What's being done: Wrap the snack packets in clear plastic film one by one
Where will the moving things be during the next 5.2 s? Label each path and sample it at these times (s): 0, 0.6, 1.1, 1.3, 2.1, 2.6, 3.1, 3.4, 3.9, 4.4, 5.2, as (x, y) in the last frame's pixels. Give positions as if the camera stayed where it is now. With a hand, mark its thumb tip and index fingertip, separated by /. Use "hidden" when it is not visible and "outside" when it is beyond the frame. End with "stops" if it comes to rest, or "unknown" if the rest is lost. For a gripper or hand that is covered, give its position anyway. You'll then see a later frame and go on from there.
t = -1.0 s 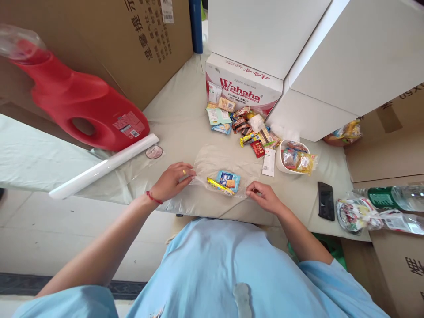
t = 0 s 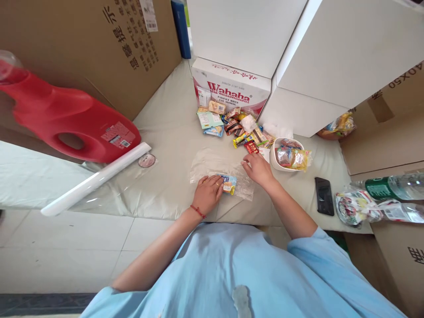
blue and yellow snack packet pair: (227, 184) (226, 187) (218, 183) (220, 182) (222, 184) (213, 180) (219, 178) (271, 156) (285, 153) (286, 152) (291, 155)
clear plastic film sheet: (222, 174) (221, 179) (211, 178) (215, 181) (228, 186) (218, 179) (222, 177) (271, 156) (283, 154) stops
left hand: (222, 185)/(226, 180) (223, 186)/(224, 185) (195, 168)/(194, 160) (206, 175)/(199, 172) (222, 199)/(225, 182) (219, 201)/(225, 182) (197, 198)/(194, 188) (188, 199)/(190, 193) (196, 199)/(201, 194) stops
right hand: (242, 163)/(243, 161) (227, 181)/(221, 181) (224, 196)/(214, 194) (226, 195)/(215, 193) (244, 195)/(244, 192) (222, 174)/(220, 176) (218, 187)/(212, 181) (278, 154)/(279, 141) (289, 149)/(290, 141) (294, 151)/(290, 144) (300, 154)/(301, 151)

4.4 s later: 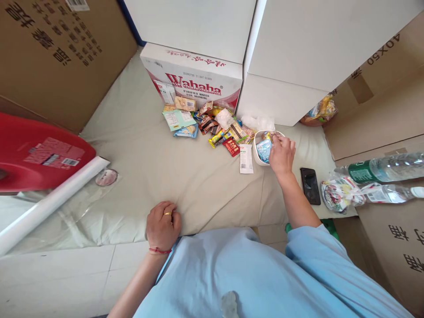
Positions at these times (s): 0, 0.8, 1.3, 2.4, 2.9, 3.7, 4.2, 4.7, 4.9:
clear plastic film sheet: (225, 118) (225, 118) (225, 118) (223, 117) (218, 190) (215, 194) (227, 192) (216, 191) (211, 192)
left hand: (174, 210)/(178, 206) (174, 211)/(178, 206) (174, 210)/(178, 206) (173, 212)/(178, 209) (212, 194)/(206, 183) (205, 184)/(204, 189) (216, 189)/(216, 177) (185, 197)/(180, 194) (168, 196)/(160, 194)
right hand: (276, 146)/(272, 137) (283, 147)/(285, 142) (280, 155)/(284, 146) (226, 118)/(225, 119) (218, 186)/(225, 184) (224, 191)/(224, 187) (227, 188)/(228, 188) (247, 175)/(250, 176) (243, 174)/(247, 176)

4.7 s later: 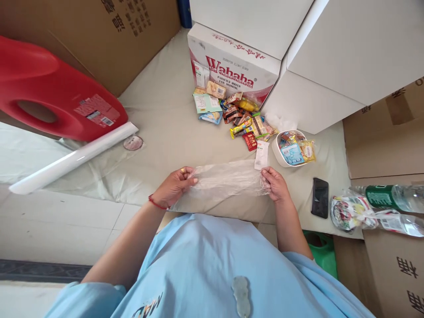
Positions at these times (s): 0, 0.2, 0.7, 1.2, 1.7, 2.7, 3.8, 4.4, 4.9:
clear plastic film sheet: (229, 179) (223, 179) (226, 170) (224, 170) (226, 170) (224, 168) (217, 180) stops
pale green snack packet: (206, 104) (206, 104) (206, 104) (206, 104) (206, 104) (206, 104) (207, 91) (223, 171) (222, 173)
left hand: (199, 178)/(194, 174) (184, 173)/(177, 169) (235, 194)/(232, 180) (231, 183)/(229, 184) (231, 179)/(230, 181) (206, 164)/(213, 162) (205, 176)/(209, 163) (197, 175)/(202, 165) (208, 174)/(212, 162)
right hand: (262, 171)/(263, 173) (258, 168)/(260, 172) (269, 166)/(268, 164) (248, 182)/(256, 177) (238, 177)/(246, 171) (248, 173)/(244, 167) (216, 97)/(211, 92) (217, 192)/(216, 178) (218, 192)/(215, 185)

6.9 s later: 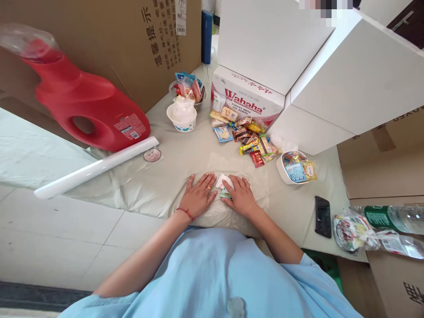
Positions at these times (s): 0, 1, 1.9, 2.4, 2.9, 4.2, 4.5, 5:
clear plastic film sheet: (220, 194) (234, 184) (235, 180) (239, 184) (232, 188) (238, 195) (232, 192) (235, 196)
pale green snack packet: (225, 192) (241, 197) (239, 195) (239, 194) (233, 198) (237, 198) (231, 197) (231, 199)
white snack packet: (225, 182) (239, 191) (239, 186) (240, 187) (234, 187) (238, 192) (230, 186) (232, 188)
left hand: (216, 192)/(218, 177) (205, 197)/(205, 200) (236, 192)/(241, 186) (237, 194)/(241, 188) (227, 185)/(230, 180) (225, 200)/(235, 195) (222, 194)/(222, 196) (224, 190)/(225, 190)
right hand: (224, 199)/(223, 182) (259, 209)/(253, 209) (257, 184)/(254, 186) (242, 169)/(241, 166) (238, 196)/(236, 195) (258, 212)/(254, 213) (235, 196)/(230, 188) (235, 198)/(226, 194)

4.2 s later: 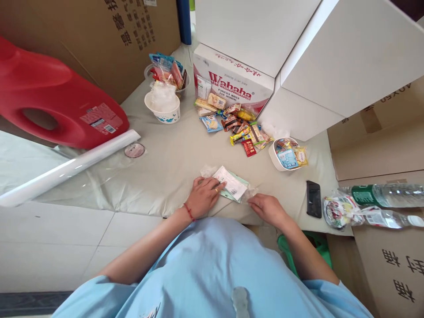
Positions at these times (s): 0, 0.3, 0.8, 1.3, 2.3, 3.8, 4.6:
clear plastic film sheet: (231, 185) (224, 182) (227, 186) (237, 189) (229, 182) (285, 146) (294, 150)
pale green snack packet: (230, 188) (223, 188) (223, 189) (234, 186) (229, 182) (285, 146) (294, 150)
white snack packet: (231, 182) (222, 176) (224, 179) (235, 183) (228, 179) hidden hidden
left hand: (218, 191)/(227, 185) (214, 185)/(215, 187) (215, 181)/(217, 182) (236, 203)/(239, 186) (204, 196)/(210, 190) (196, 193)/(199, 191) (196, 193)/(199, 191)
right hand: (251, 200)/(247, 201) (227, 186)/(221, 179) (227, 188)/(219, 185) (254, 192)/(255, 189) (223, 194)/(225, 180) (297, 142)/(294, 138) (277, 166)/(276, 162)

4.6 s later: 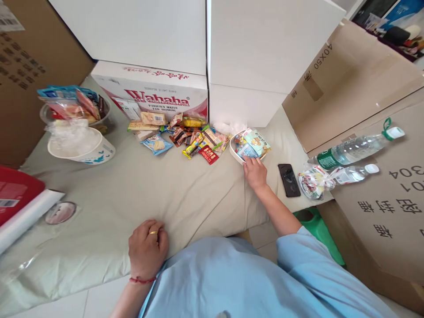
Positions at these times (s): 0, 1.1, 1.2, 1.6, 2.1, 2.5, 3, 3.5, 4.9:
clear plastic film sheet: (254, 141) (288, 107) stops
pale green snack packet: (254, 141) (288, 107) stops
white bowl of snacks: (247, 148) (283, 116) stops
white paper cup: (81, 146) (81, 146) (81, 146) (85, 148) (195, 195) (196, 198) (200, 197) (198, 206) hidden
crumpled wad of plastic film: (70, 136) (70, 136) (70, 136) (70, 136) (197, 194) (199, 194) (230, 150) (233, 126) (233, 126)
left hand: (161, 230)/(165, 225) (155, 220)/(156, 214) (140, 203)/(139, 197) (101, 151)/(94, 151) (185, 213)/(196, 207) (177, 217)/(188, 201) (189, 217)/(197, 203) (193, 225)/(200, 223) unknown
right hand: (244, 164)/(242, 159) (274, 126)/(274, 124) (268, 134)/(265, 134) (261, 184)/(260, 183) (201, 197)/(191, 197) (194, 200)/(191, 199) (229, 155)/(231, 146) (236, 125)/(241, 127) (276, 148)/(274, 148)

